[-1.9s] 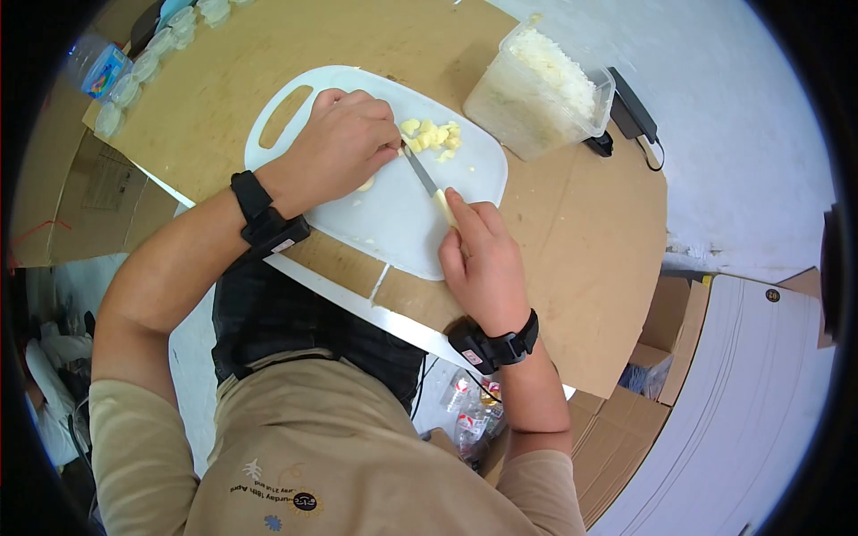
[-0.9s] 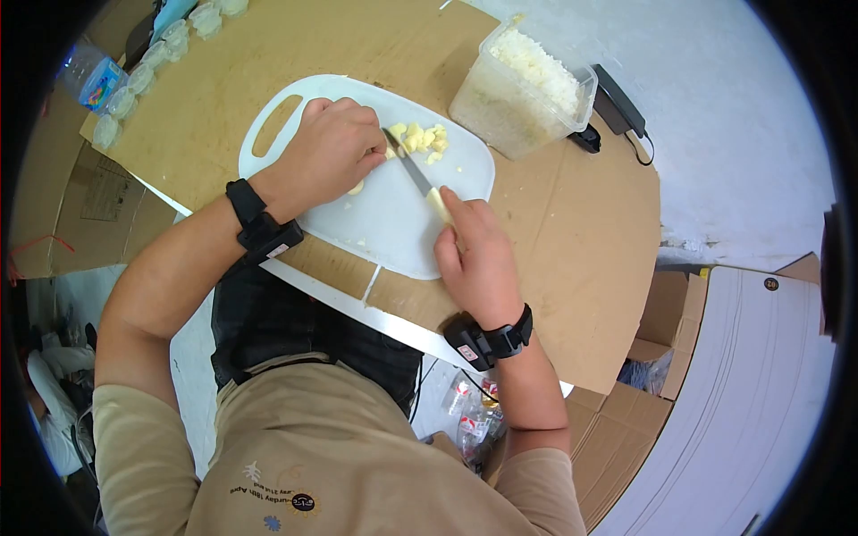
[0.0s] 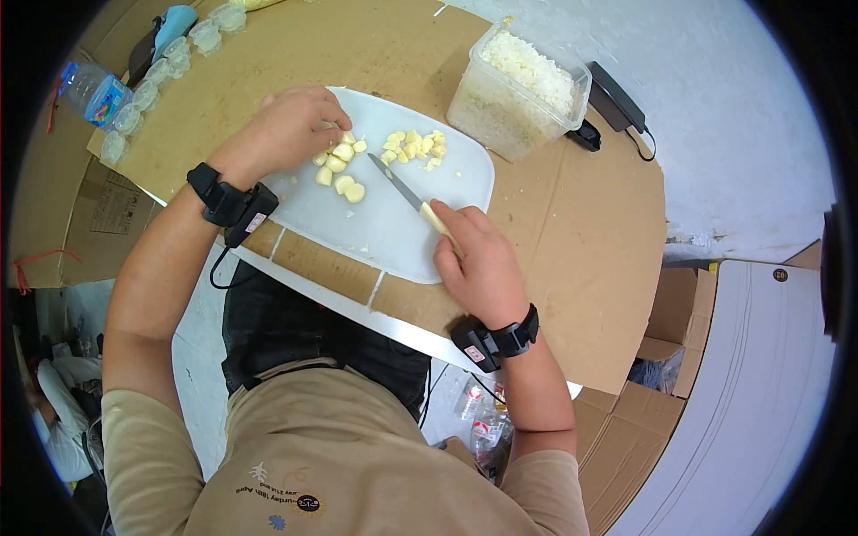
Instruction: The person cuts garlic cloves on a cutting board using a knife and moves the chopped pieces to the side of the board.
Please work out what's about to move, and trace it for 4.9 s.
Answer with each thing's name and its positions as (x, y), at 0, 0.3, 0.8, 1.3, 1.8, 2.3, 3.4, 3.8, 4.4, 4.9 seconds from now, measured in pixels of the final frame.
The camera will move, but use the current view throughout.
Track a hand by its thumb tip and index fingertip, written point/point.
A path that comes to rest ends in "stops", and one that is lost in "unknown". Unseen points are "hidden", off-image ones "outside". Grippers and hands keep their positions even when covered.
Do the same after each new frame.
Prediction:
peeled garlic clove: (347, 137) (352, 133) (382, 142) (389, 150) stops
left hand: (333, 131)/(341, 122) (347, 130)/(341, 124) (370, 145)/(366, 144) (375, 159)/(374, 156) stops

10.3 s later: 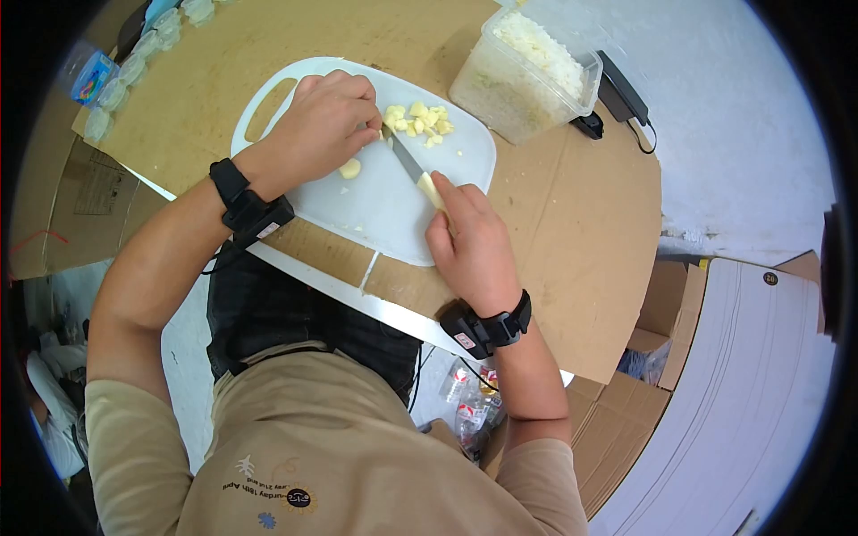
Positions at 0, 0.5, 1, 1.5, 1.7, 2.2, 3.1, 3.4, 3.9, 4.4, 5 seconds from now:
peeled garlic clove: (350, 169) (350, 169) (350, 169) (350, 169) (350, 169) (349, 167) (373, 129) (370, 123) (374, 129) stops
left hand: (371, 137)/(369, 130) (371, 136)/(371, 129) (371, 134)/(369, 127) (344, 95)/(340, 89) (327, 101)/(330, 90) (340, 172)/(351, 157) (364, 142)/(365, 128) (365, 131)/(359, 119) (362, 124)/(363, 112) (364, 132)/(367, 122) (364, 133)/(366, 128)

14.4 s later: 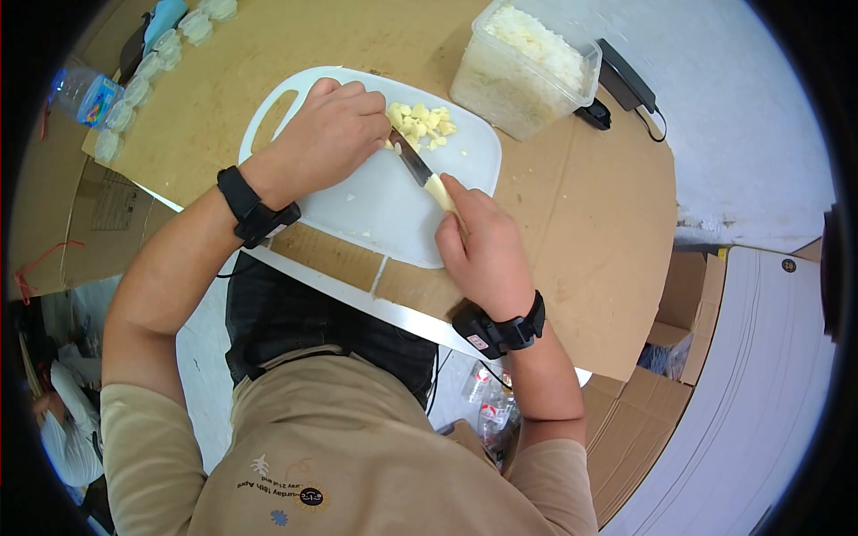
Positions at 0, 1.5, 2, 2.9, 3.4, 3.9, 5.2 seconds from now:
peeled garlic clove: hidden (342, 133) (338, 131) (371, 138) (381, 139) stops
left hand: (377, 143)/(380, 138) (344, 107)/(363, 96) (328, 131)/(339, 122) (354, 148)/(365, 135) (363, 147)/(365, 128) (363, 142)/(369, 133) (371, 142)/(370, 138)

